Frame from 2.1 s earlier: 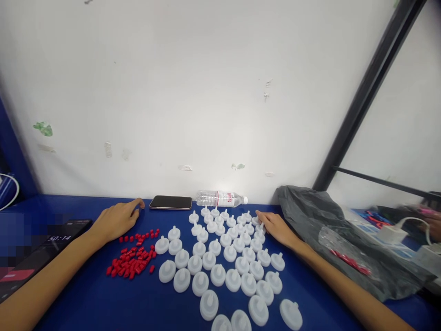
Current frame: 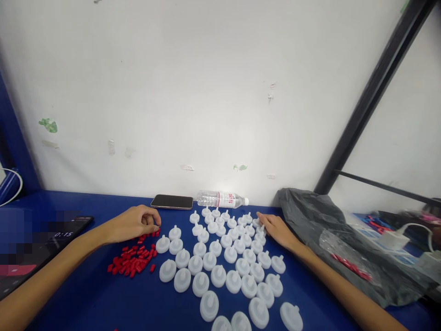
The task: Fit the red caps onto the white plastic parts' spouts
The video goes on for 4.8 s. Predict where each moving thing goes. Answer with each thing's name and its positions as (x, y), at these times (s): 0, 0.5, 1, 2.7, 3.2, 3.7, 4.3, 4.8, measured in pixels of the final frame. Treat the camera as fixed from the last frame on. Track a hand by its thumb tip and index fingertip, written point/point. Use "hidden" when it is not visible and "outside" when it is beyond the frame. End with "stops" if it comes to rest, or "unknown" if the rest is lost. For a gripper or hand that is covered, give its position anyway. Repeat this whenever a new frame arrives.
white plastic spouted part: (257, 222) (257, 222) (257, 222) (257, 222) (259, 221) (259, 213) (266, 210) (268, 207)
left hand: (161, 228)/(159, 225) (162, 227)/(157, 227) (162, 227)/(154, 229) (159, 210)/(155, 205) (160, 209)/(156, 203) (163, 209)/(156, 207) (160, 210)/(152, 211) (163, 213)/(156, 212)

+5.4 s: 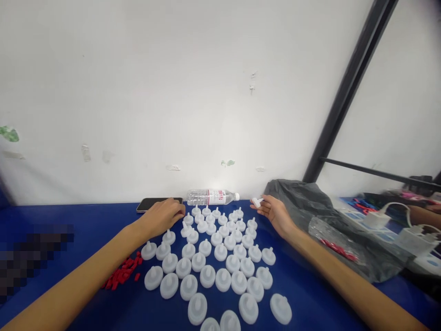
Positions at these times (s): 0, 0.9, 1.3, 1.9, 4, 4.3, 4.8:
white plastic spouted part: (256, 202) (252, 223) (235, 237) (219, 241) (235, 243) (244, 228) (247, 224)
left hand: (184, 219)/(182, 213) (188, 215)/(182, 214) (198, 239)/(200, 247) (205, 253)/(214, 257) (204, 268)/(224, 269) (200, 261)/(218, 263) (199, 265)/(217, 266)
right hand: (259, 194)/(256, 195) (235, 221)/(248, 225) (223, 248)/(232, 243) (225, 259)/(227, 256) (230, 263)/(221, 240) (242, 228)/(234, 227) (245, 211)/(246, 228)

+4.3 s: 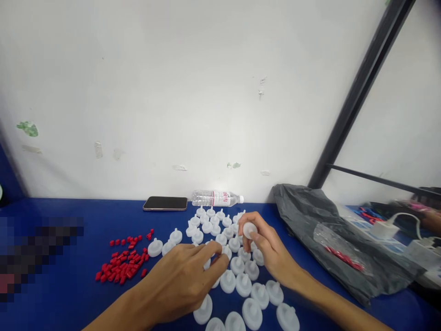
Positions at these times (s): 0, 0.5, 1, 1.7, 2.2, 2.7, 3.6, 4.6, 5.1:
white plastic spouted part: (250, 230) (252, 226) (248, 219) (249, 216) (263, 214) (260, 220) stops
white plastic spouted part: hidden hidden hidden hidden (256, 228) (256, 228) (250, 216) (233, 249) (233, 252)
left hand: (207, 259)/(225, 263) (206, 263)/(224, 265) (206, 265)/(221, 268) (204, 260)/(218, 265) (167, 213)/(178, 205) (156, 225)/(152, 218) (169, 218)/(163, 214) (212, 260)/(237, 265) unknown
right hand: (248, 229)/(240, 229) (251, 212)/(252, 230) (246, 211)/(241, 207) (247, 210)/(246, 217) (257, 205)/(260, 207) (257, 211)/(261, 209) (248, 216)/(245, 216) (233, 258)/(228, 255) (234, 262)/(229, 258)

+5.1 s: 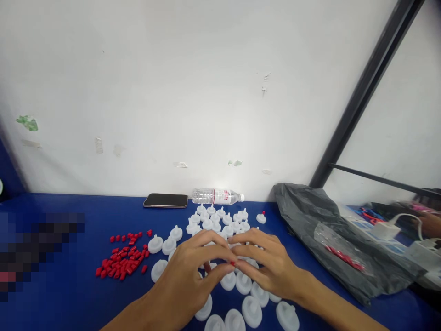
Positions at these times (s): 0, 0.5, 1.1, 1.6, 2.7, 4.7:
white plastic spouted part: (233, 250) (229, 267) (225, 272) (249, 219) hidden (257, 225)
white plastic spouted part: hidden hidden hidden hidden (243, 215) (236, 251)
small red cap: hidden (235, 284) (233, 287) hidden hidden (260, 220)
right hand: (235, 261)/(230, 256) (240, 271)/(231, 273) (237, 278)/(226, 277) (248, 221)/(247, 220) (250, 219)/(241, 212) (237, 261)/(226, 258)

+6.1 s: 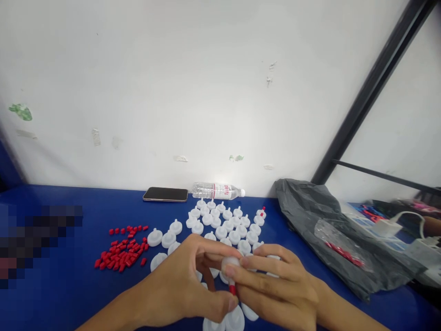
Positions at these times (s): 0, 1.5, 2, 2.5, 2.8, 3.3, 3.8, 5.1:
white plastic spouted part: (230, 268) (258, 223) (274, 229) (270, 229) stops
white plastic spouted part: (255, 229) (255, 229) (255, 229) (255, 229) (254, 226) (243, 217) (233, 244) (232, 244)
small red cap: (233, 290) (259, 213) hidden hidden hidden hidden (274, 223) (274, 223)
right hand: (243, 294)/(235, 291) (259, 210)/(256, 211) (276, 223)/(276, 225) (256, 224)/(254, 223) (255, 221)/(254, 225) (247, 221)/(248, 221) (234, 254)/(228, 252) (232, 267)/(228, 234)

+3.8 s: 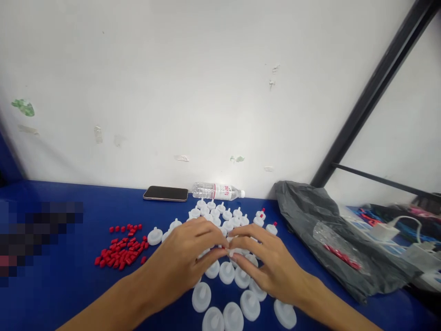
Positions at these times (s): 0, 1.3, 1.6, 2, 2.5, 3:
white plastic spouted part: (234, 245) (232, 244) (235, 247) (237, 253) (253, 212) (259, 221)
left hand: (225, 244)/(227, 250) (221, 254)/(236, 267) (222, 254)/(237, 265) (227, 260)/(236, 263) (204, 236)/(219, 237) (171, 192)/(175, 191)
right hand: (234, 255)/(229, 252) (232, 267)/(229, 235) (233, 266)/(224, 236) (232, 271)/(228, 234) (254, 209)/(251, 215) (258, 212)/(259, 219)

